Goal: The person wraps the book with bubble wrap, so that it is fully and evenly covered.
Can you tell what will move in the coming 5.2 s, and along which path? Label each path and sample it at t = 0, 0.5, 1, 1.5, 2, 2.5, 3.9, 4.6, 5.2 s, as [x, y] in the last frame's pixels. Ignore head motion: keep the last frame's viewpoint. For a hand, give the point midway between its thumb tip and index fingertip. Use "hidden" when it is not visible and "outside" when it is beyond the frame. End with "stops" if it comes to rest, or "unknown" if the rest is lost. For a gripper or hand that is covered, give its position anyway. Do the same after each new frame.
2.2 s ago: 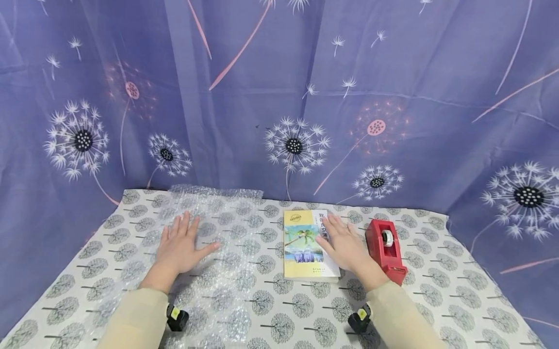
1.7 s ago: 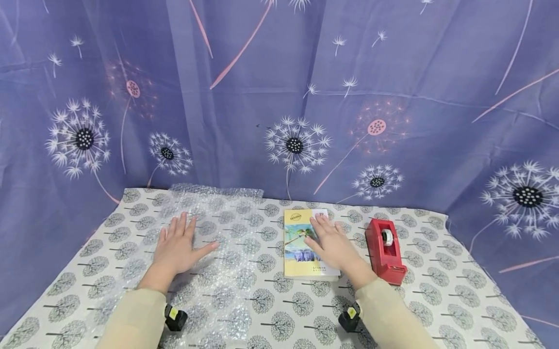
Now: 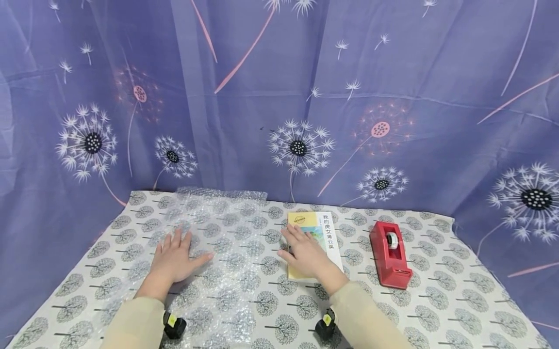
left hand: [203, 241] [201, 248] [199, 252] [196, 259] [197, 262] [197, 261] [197, 256] [194, 254] [190, 252]

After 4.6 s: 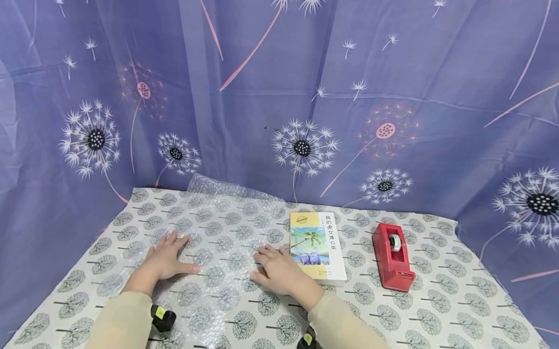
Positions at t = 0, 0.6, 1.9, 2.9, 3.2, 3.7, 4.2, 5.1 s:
left hand: [196, 252] [192, 251] [199, 246] [251, 246] [261, 247] [279, 248] [296, 257] [303, 254]
right hand: [255, 265] [253, 268] [253, 270] [285, 257] [295, 256] [313, 253] [323, 252] [332, 251]

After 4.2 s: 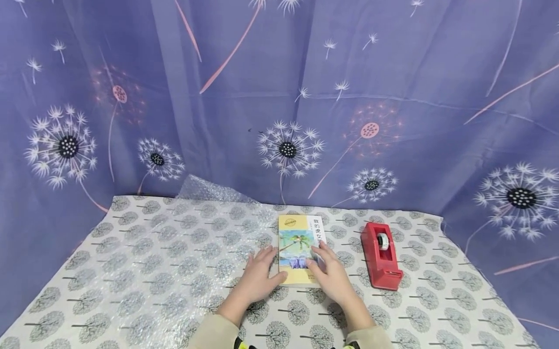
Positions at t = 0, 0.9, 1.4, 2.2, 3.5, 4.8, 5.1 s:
yellow and white paperback book: [304, 248] [304, 249] [301, 251] [305, 256] [294, 255] [256, 249] [249, 249]
left hand: [285, 261] [292, 258] [282, 250] [275, 249] [264, 247] [226, 248] [221, 247]
right hand: [312, 254] [321, 253] [331, 250] [333, 251] [320, 251] [283, 243] [277, 243]

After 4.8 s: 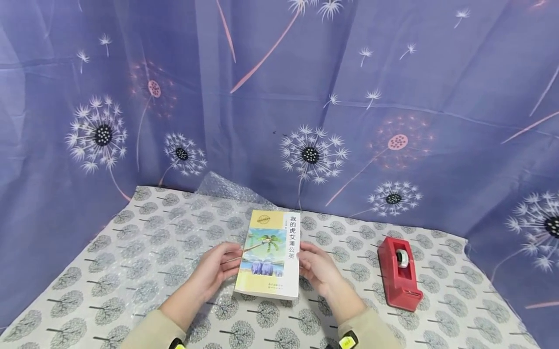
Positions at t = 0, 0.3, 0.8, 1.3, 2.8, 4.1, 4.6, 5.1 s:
yellow and white paperback book: [271, 252] [264, 251] [253, 251] [240, 250] [209, 240] [199, 238] stops
left hand: [242, 248] [236, 247] [223, 246] [211, 246] [182, 233] [183, 235] [180, 245] [183, 247]
right hand: [298, 249] [292, 248] [280, 246] [268, 246] [238, 237] [225, 238] [230, 246] [233, 247]

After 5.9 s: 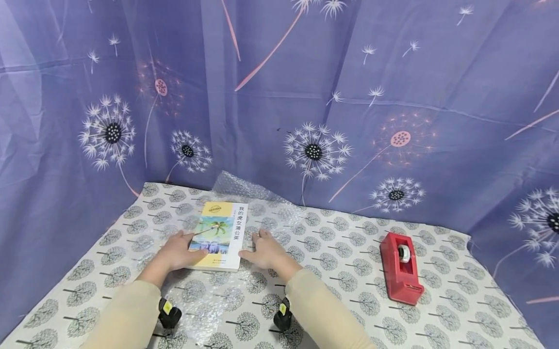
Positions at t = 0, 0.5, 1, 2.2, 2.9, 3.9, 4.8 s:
yellow and white paperback book: [218, 235] [228, 236] [238, 238] [261, 240] [275, 242] [293, 245] [300, 248]
clear bubble wrap sheet: [217, 248] [227, 250] [236, 251] [258, 254] [272, 257] [288, 260] [295, 263]
left hand: [203, 242] [213, 243] [223, 244] [245, 246] [260, 248] [277, 252] [283, 256]
right hand: [249, 242] [259, 244] [268, 246] [291, 250] [304, 252] [319, 254] [327, 256]

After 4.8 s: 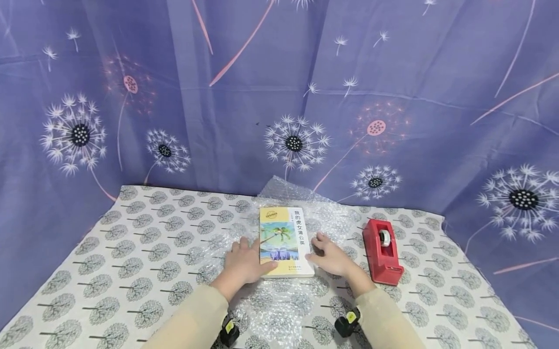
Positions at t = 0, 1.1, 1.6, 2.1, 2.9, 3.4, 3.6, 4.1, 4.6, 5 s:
clear bubble wrap sheet: [282, 255] [278, 255] [278, 255] [277, 255] [278, 255] [279, 251] [278, 250] [278, 247] stops
right hand: [313, 246] [305, 275] [305, 288] [303, 288] [303, 279] [301, 278] [301, 277] [299, 276] [301, 273] [302, 266]

